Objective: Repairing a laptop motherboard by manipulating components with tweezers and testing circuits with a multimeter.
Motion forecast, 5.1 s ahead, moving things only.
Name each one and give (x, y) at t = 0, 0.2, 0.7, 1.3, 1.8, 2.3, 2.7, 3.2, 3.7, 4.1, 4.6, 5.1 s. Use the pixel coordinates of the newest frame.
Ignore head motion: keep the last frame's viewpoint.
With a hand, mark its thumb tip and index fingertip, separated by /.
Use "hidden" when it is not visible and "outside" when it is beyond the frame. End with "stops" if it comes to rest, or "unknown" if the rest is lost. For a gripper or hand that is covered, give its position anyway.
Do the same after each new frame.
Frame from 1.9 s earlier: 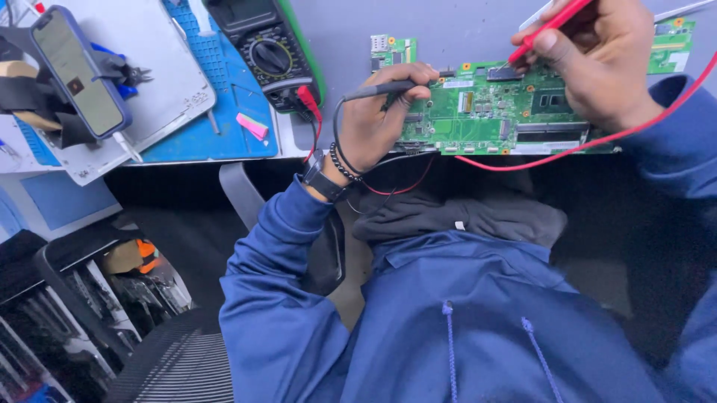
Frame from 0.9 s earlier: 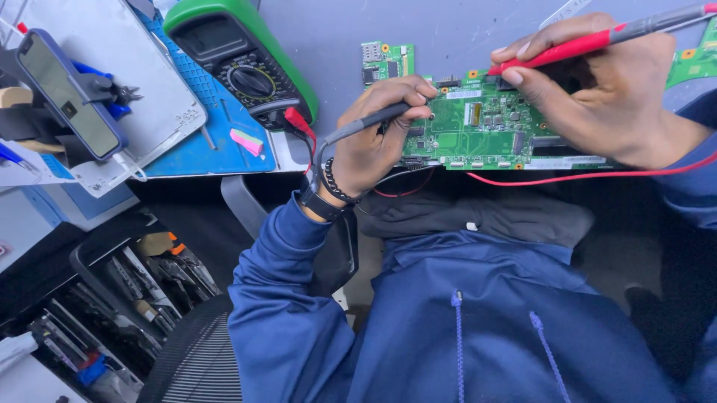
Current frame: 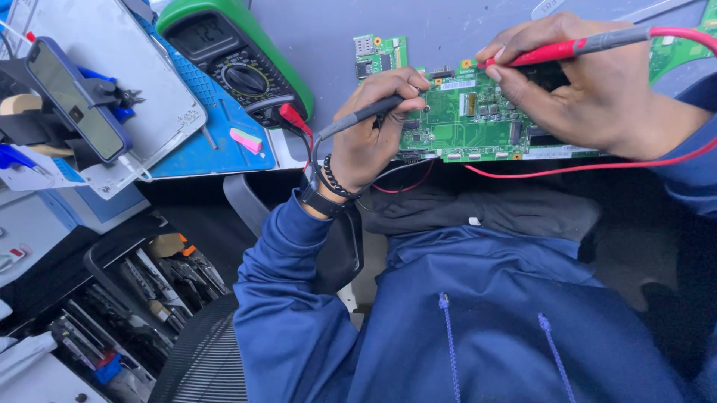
red multimeter probe: (560, 50) (562, 49) (565, 43) (572, 36) (567, 49) (561, 64) (561, 61) (565, 58) (567, 64) (561, 54) stops
right hand: (494, 67)/(503, 55) (493, 67)/(504, 55) (493, 66)/(505, 52) (508, 67)/(521, 61) (505, 72)/(519, 73) (501, 81)/(513, 79) (502, 94)/(511, 87) (504, 92)/(513, 84) (504, 92)/(512, 85) (506, 87)/(510, 80) (510, 88)/(515, 78) (505, 92)/(511, 85)

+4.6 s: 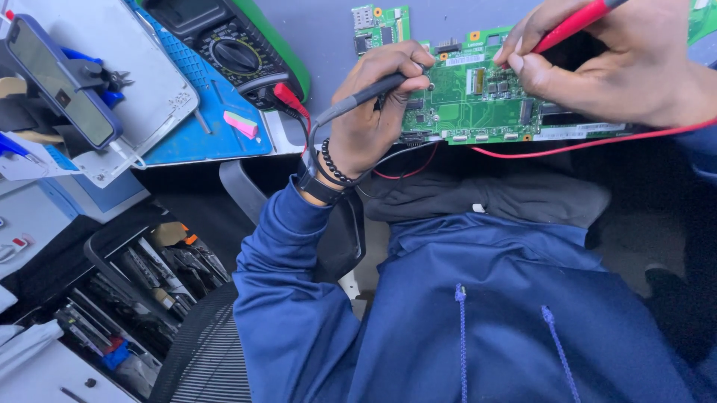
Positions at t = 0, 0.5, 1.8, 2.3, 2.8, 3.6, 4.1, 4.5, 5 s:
red multimeter probe: (579, 21) (577, 27) (575, 30) (577, 28) (577, 31) (578, 34) (578, 37) (577, 41) (581, 37)
right hand: (519, 61)/(525, 50) (514, 65)/(520, 58) (517, 72)/(517, 60) (520, 71)/(523, 60) (519, 74)/(523, 60) (521, 75)/(525, 63) (521, 75)/(525, 65) (517, 80)/(519, 68) (525, 79)/(525, 64)

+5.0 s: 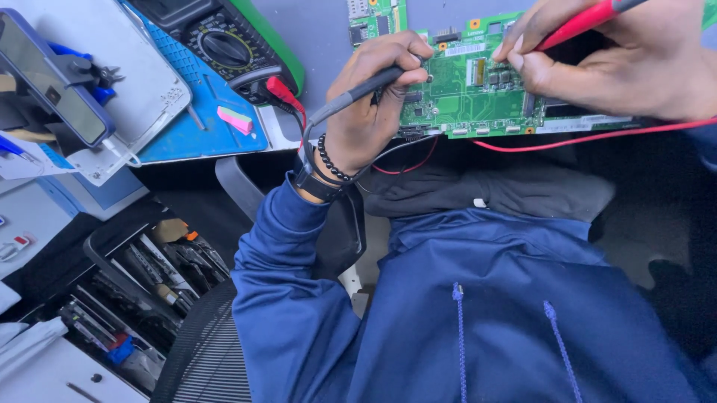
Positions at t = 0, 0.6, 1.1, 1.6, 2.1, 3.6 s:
red multimeter probe: (585, 20) (582, 23) (578, 24) (585, 19) outside outside
right hand: (525, 66)/(525, 51) (518, 66)/(520, 56) (516, 68)/(519, 56) (508, 57)/(522, 50) outside/(581, 0) (586, 6)/outside

